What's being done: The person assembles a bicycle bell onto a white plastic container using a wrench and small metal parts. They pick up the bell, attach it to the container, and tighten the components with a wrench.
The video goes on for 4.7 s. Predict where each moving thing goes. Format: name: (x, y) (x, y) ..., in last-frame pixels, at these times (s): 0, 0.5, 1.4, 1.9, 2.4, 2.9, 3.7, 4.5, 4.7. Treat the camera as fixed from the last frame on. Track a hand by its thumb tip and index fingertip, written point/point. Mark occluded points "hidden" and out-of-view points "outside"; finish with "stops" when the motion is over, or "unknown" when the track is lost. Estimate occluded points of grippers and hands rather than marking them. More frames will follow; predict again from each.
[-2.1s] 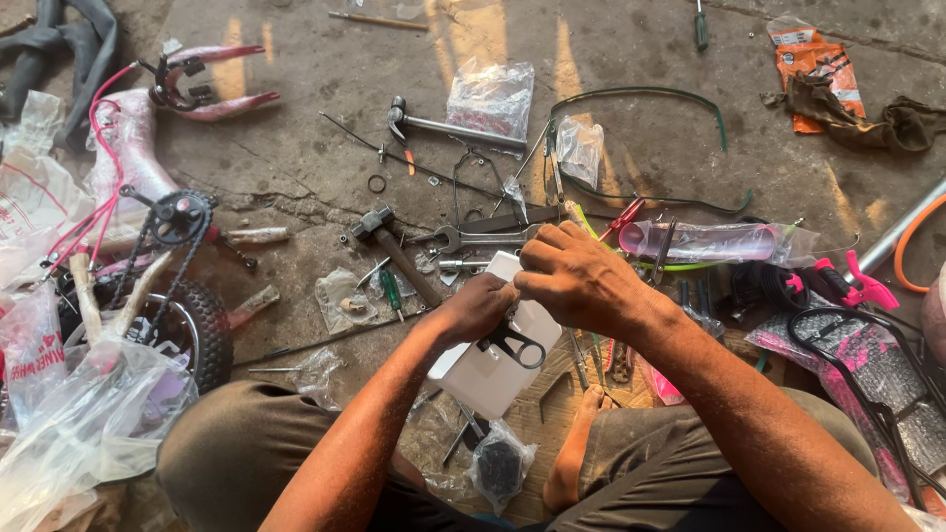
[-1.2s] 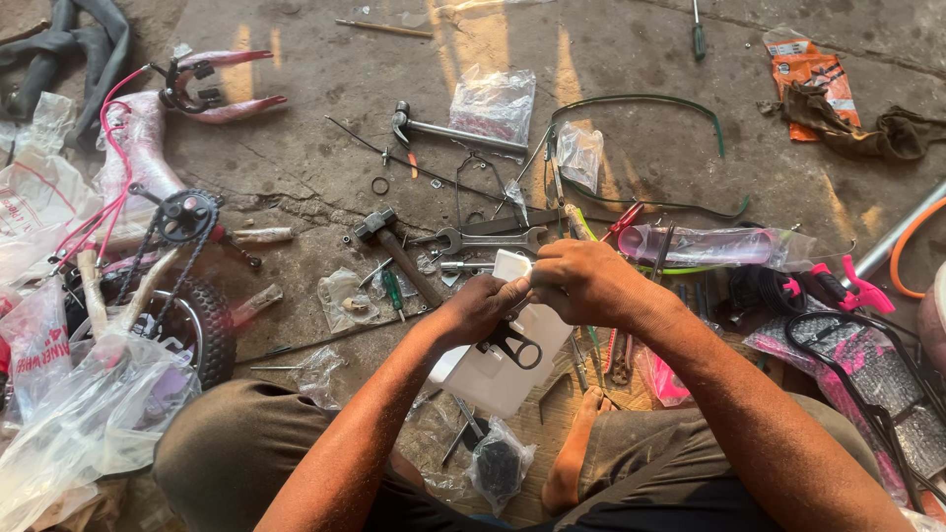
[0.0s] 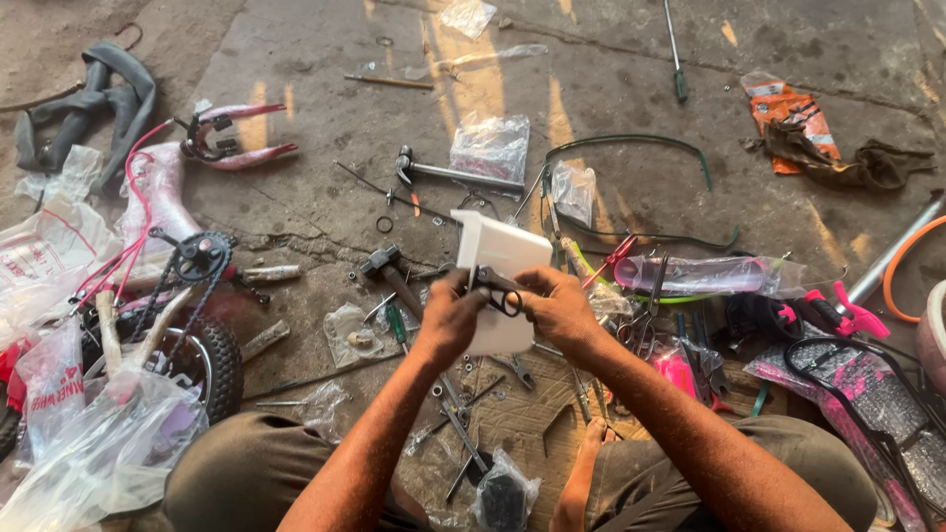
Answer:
white plastic basket with black bracket: (498, 284) (504, 311) (502, 302) (494, 312) (496, 311) (502, 311) (496, 308) (491, 312) (493, 317)
small steel wrench: (510, 284) (518, 288) (520, 288) (515, 286) (512, 298) (510, 301) (502, 303) (506, 293) (504, 301)
left hand: (488, 288)/(494, 286) (494, 310)/(489, 311) (489, 284)/(494, 297) (487, 290)/(491, 306) (483, 292)/(491, 304) (488, 289)/(493, 302) (479, 285)/(482, 298) (486, 288)/(486, 309) (485, 291)/(485, 310)
right hand: (520, 293)/(518, 286) (537, 286)/(540, 276) (524, 283)/(528, 292) (527, 285)/(538, 281) (522, 302)/(523, 303) (516, 301)/(518, 309) (507, 299)/(510, 306) (516, 293)/(530, 290) (513, 296)/(527, 290)

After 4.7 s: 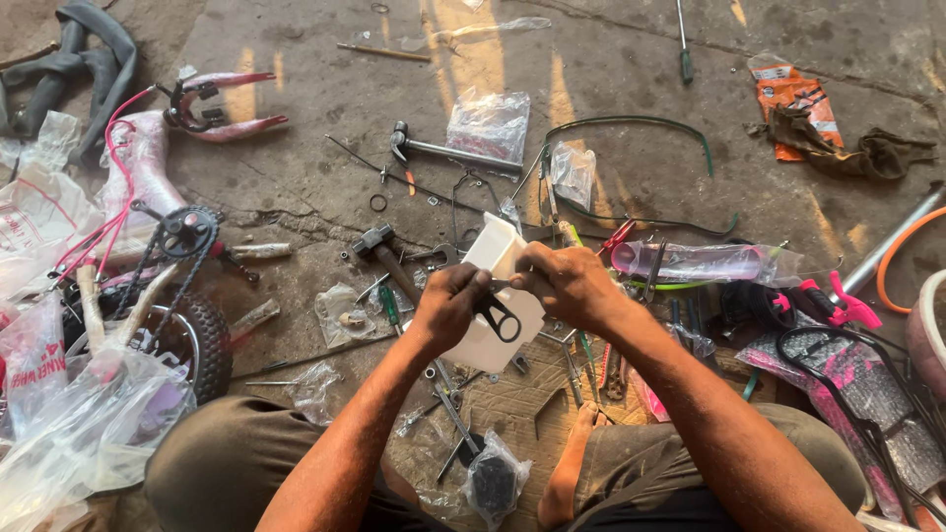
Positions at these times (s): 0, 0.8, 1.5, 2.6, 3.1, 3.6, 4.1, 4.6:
white plastic basket with black bracket: (494, 296) (480, 280) (413, 296) (430, 331) stops
small steel wrench: (507, 282) (548, 271) (490, 377) stops
small bolts with nuts and washers: hidden hidden hidden hidden (443, 276) (442, 259) (441, 241) (439, 223)
left hand: (486, 269)/(485, 289) (463, 248)/(461, 260) (426, 281)/(423, 280) (439, 319)/(430, 310) (419, 266)/(439, 285) (419, 258)/(419, 269) (429, 254)/(431, 263) (444, 225)/(454, 238)
right hand: (515, 276)/(530, 270) (560, 269)/(551, 254) (506, 366)/(502, 359) (504, 359)/(503, 363) (465, 265)/(462, 251) (448, 253)/(440, 251) (426, 253)/(431, 256) (450, 221)/(443, 214)

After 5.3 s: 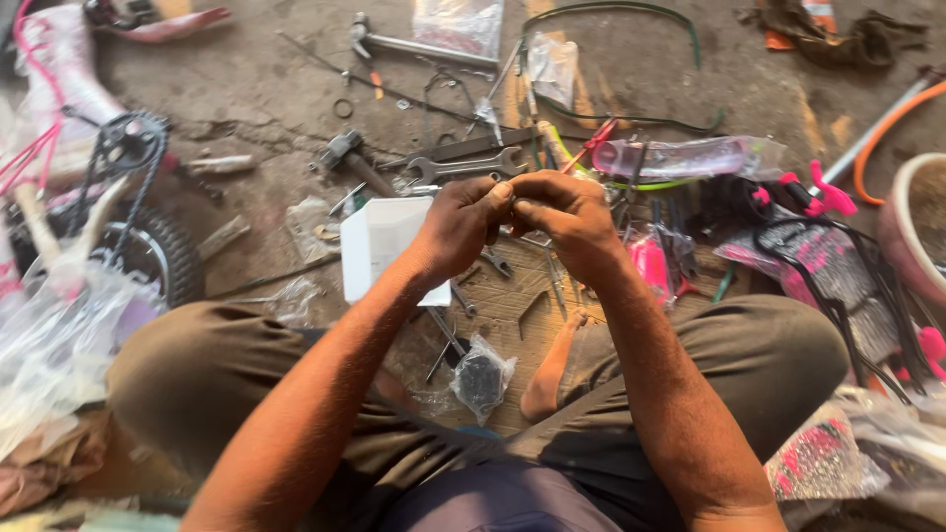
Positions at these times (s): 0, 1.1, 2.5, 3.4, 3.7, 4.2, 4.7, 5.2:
white plastic basket with black bracket: (393, 253) (393, 253) (393, 253) (393, 253) (393, 253) (393, 253) (408, 259) (461, 215)
small bolts with nuts and washers: (510, 197) (494, 200) (466, 221) (454, 201) (469, 183) (442, 175) (403, 194) hidden
left hand: (509, 185)/(514, 215) (489, 195)/(497, 221) (460, 173)/(475, 201) (463, 161)/(469, 177) (466, 175)/(468, 174) (437, 180)/(434, 175) (398, 195)/(398, 192) (409, 215)/(407, 212)
right hand: (520, 202)/(505, 190) (509, 204)/(504, 197) (470, 227)/(471, 221) (453, 212)/(456, 202) (466, 178)/(472, 180) (458, 173)/(451, 195) (443, 266)/(447, 262) (497, 225)/(505, 226)

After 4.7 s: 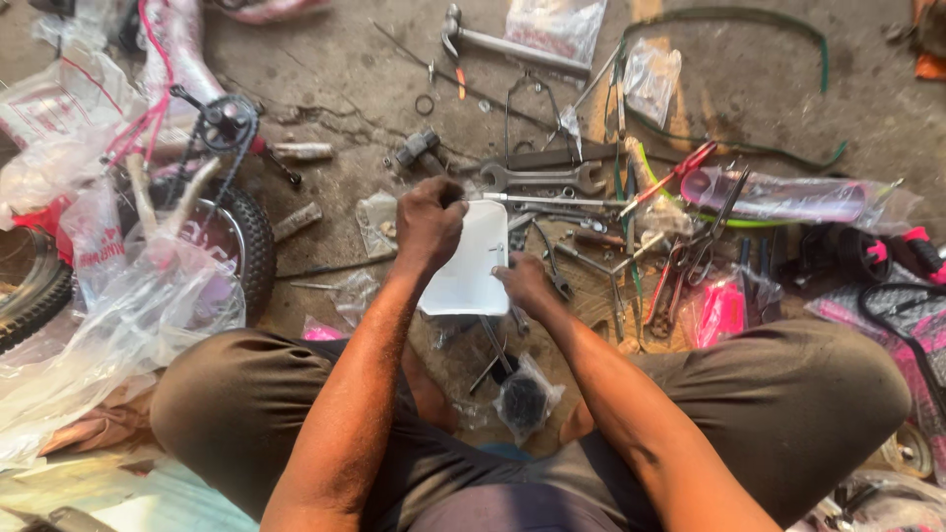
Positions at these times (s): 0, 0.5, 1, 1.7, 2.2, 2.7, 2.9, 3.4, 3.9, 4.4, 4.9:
white plastic basket with black bracket: (461, 259) (520, 225) (519, 245) (534, 241) (529, 237) (530, 227) (532, 231) (535, 236) (578, 238) (572, 244) (559, 253)
left hand: (460, 201)/(460, 197) (467, 219)/(466, 215) (479, 236)/(481, 233) (486, 246)/(489, 243) (482, 247)/(486, 245) (490, 243)/(492, 239) (489, 244)/(492, 240) (472, 218)/(471, 214) (491, 183)/(522, 187) (531, 193)/(519, 195) (541, 246)/(513, 195)
right hand: (495, 270)/(499, 266) (556, 238)/(564, 240) (549, 261)/(561, 262) (522, 262)/(518, 244) (518, 264)/(514, 230) (510, 247)/(514, 251) (504, 287)/(514, 285) (539, 286)/(533, 280) (676, 238)/(646, 222) (660, 226)/(625, 222) (642, 226)/(610, 226)

